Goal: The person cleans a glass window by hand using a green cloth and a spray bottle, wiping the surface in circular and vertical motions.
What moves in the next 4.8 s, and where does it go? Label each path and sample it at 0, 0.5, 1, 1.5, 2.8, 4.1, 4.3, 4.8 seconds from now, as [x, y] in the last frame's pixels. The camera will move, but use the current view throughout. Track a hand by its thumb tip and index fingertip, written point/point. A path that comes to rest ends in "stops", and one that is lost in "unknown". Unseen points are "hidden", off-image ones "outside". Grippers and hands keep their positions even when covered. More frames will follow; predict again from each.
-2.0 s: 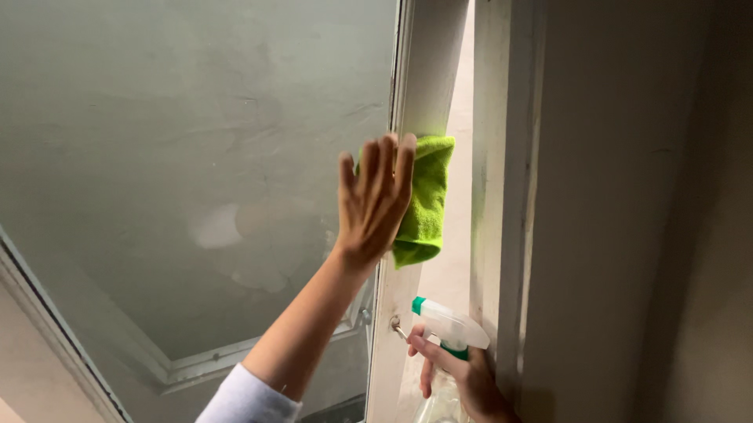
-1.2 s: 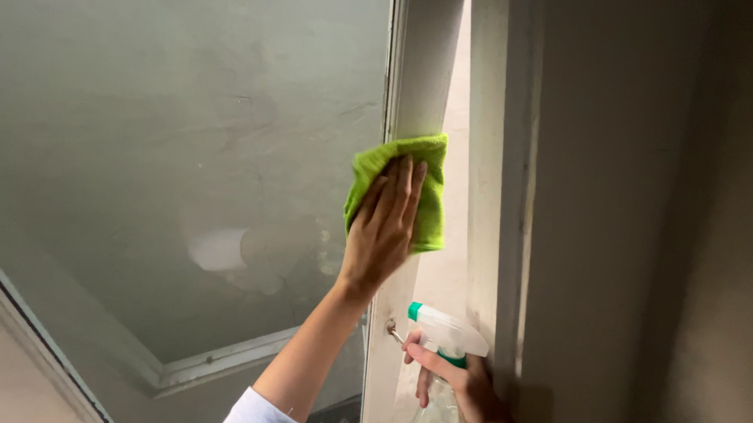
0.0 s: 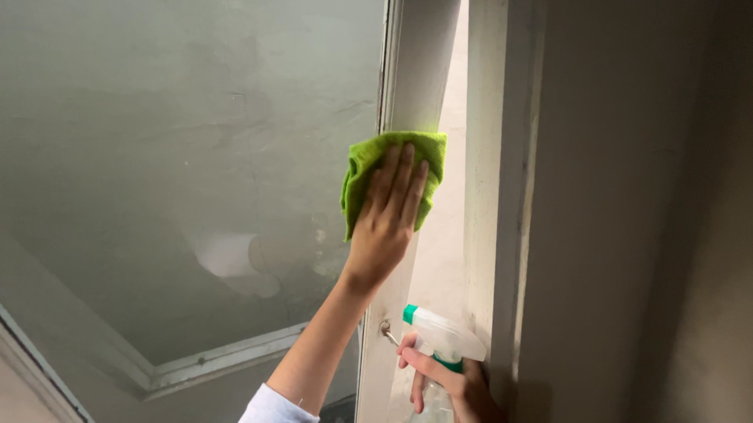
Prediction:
green cloth: [393, 182] [397, 225] [398, 120] [387, 122] [402, 115] [374, 305] [374, 311] [378, 310]
left hand: [412, 193]/[423, 159] [401, 246]/[413, 231] [401, 140]/[434, 135] [404, 138]/[418, 127] [400, 147]/[427, 108] [372, 323]/[383, 308] [369, 330]/[389, 316] [377, 336]/[392, 320]
right hand: [410, 354]/[407, 341] [412, 348]/[409, 345] [410, 348]/[406, 324] [408, 347]/[407, 329] [406, 346]/[404, 335] [399, 347]/[399, 342] stops

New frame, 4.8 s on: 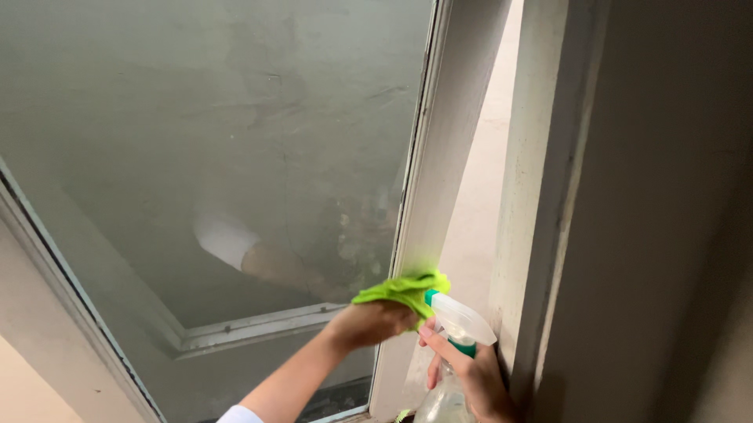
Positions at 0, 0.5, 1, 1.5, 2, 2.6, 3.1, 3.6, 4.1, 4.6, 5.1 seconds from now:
green cloth: [406, 293] [418, 276] [396, 284] [371, 314] [390, 375] [391, 369] [252, 380] [164, 411] [59, 259] [78, 245] [78, 257]
clear spray bottle with green nozzle: [453, 371] [459, 372] [462, 370] [458, 373] [457, 375] [460, 372] [454, 364] [447, 366] [389, 371] [307, 370] [331, 328]
left hand: [403, 317]/[419, 304] [403, 305]/[407, 298] [390, 324]/[407, 310] [385, 338]/[399, 319] [392, 400]/[406, 370] [395, 392]/[414, 365] [243, 380]/[203, 358] [125, 409]/[147, 377] [158, 293]/[81, 241] [197, 269]/[73, 224] [144, 272]/[100, 236]
right hand: [427, 335]/[427, 328] [434, 336]/[432, 328] [434, 336]/[433, 323] [432, 337]/[429, 320] [429, 337]/[427, 334] [436, 333]/[431, 332] [430, 328]/[425, 327] [422, 332]/[418, 328] [359, 336]/[358, 329] [272, 322]/[270, 315] [310, 267]/[315, 251]

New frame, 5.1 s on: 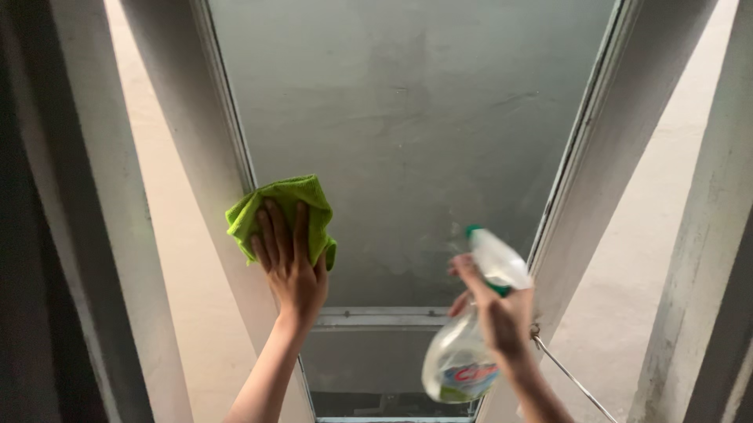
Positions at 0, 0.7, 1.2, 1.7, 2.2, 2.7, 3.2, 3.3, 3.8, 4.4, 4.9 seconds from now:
green cloth: [284, 221] [210, 261] [268, 275] [411, 218] [479, 252] [325, 256] [455, 264] [498, 275] [445, 276] [359, 239] [514, 238]
clear spray bottle with green nozzle: [474, 323] [410, 300] [485, 313] [581, 304] [586, 315] [582, 317] stops
left hand: [321, 241]/[299, 208] [231, 278]/[220, 262] [314, 299]/[264, 263] [461, 240]/[435, 203] [484, 292]/[513, 259] [355, 277]/[344, 245] [490, 293]/[479, 257] [526, 311]/[528, 271] [454, 301]/[470, 275] [399, 261]/[379, 228] [546, 264]/[557, 228]
right hand: [462, 260]/[464, 247] [376, 238]/[373, 241] [458, 248]/[458, 230] [564, 238]/[563, 235] [570, 250]/[568, 247] [565, 255]/[563, 253] [560, 256]/[558, 256] [561, 256]/[561, 255] [562, 260]/[560, 256] [557, 259]/[555, 256] [562, 259]/[561, 253]

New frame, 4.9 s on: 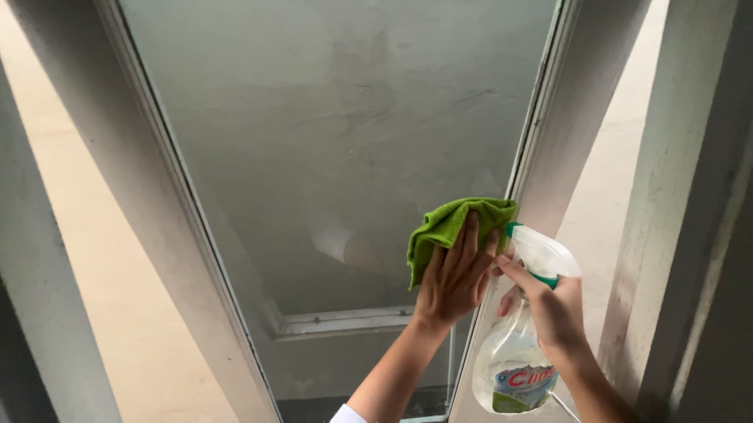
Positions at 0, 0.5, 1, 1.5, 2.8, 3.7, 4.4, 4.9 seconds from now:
green cloth: [459, 239] [310, 214] [258, 214] [359, 200] [229, 186] [461, 146] [353, 112] [258, 131]
clear spray bottle with green nozzle: [524, 323] [524, 324] [541, 320] stops
left hand: [491, 263]/[499, 227] [335, 236]/[330, 199] [303, 228]/[279, 188] [414, 209]/[380, 171] [265, 210]/[251, 164] [504, 170]/[497, 122] [376, 133]/[381, 81] [297, 149]/[281, 100]
right hand: [503, 261]/[502, 254] [501, 263]/[500, 258] [513, 257]/[516, 244] [520, 259]/[519, 243] [531, 266]/[533, 244] [524, 266]/[529, 241] [528, 271]/[535, 242] [530, 268]/[537, 238]

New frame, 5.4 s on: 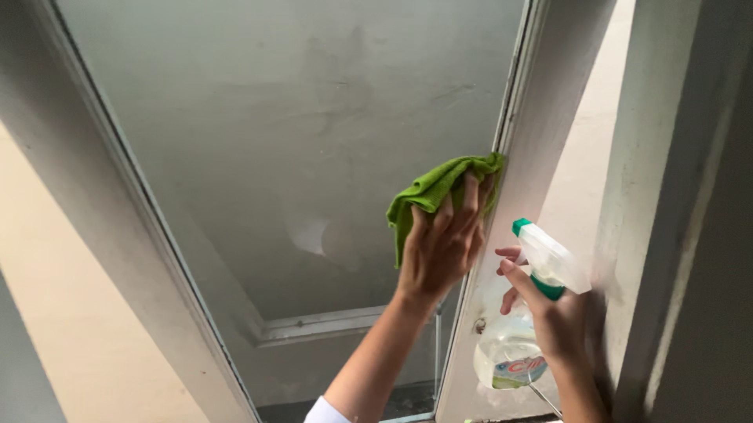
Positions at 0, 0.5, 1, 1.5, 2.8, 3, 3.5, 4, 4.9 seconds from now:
green cloth: [442, 201] [266, 215] [296, 246] [430, 261] [435, 324] [434, 331] [294, 363] [333, 379] [350, 412]
left hand: [476, 219]/[490, 177] [307, 233]/[301, 187] [338, 265]/[329, 225] [451, 287]/[466, 249] [452, 349]/[459, 317] [451, 356]/[461, 325] [318, 377]/[310, 354] [347, 395]/[359, 371] outside/[361, 407]

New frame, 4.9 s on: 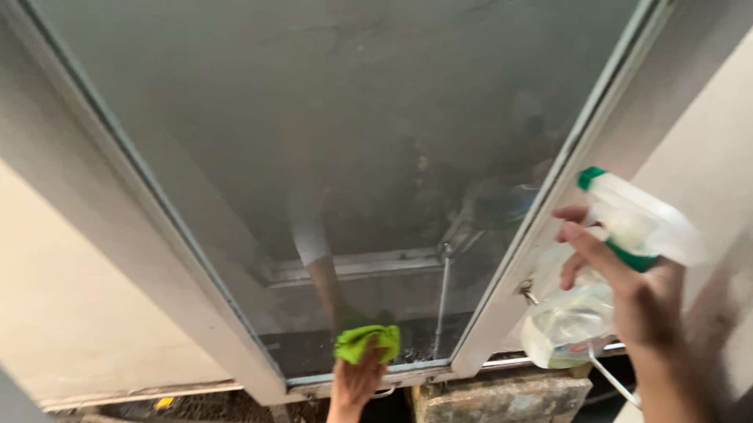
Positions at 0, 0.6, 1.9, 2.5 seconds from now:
green cloth: [367, 344] [333, 361] [346, 369] [311, 287]
clear spray bottle with green nozzle: [598, 275] [575, 282] [500, 389] [488, 382]
left hand: [382, 359]/[378, 340] [341, 375]/[354, 357] [323, 389]/[351, 374] [337, 306]/[335, 285]
right hand: [574, 231]/[581, 190] [549, 248]/[546, 222] [479, 370]/[480, 357] [464, 376]/[469, 350]

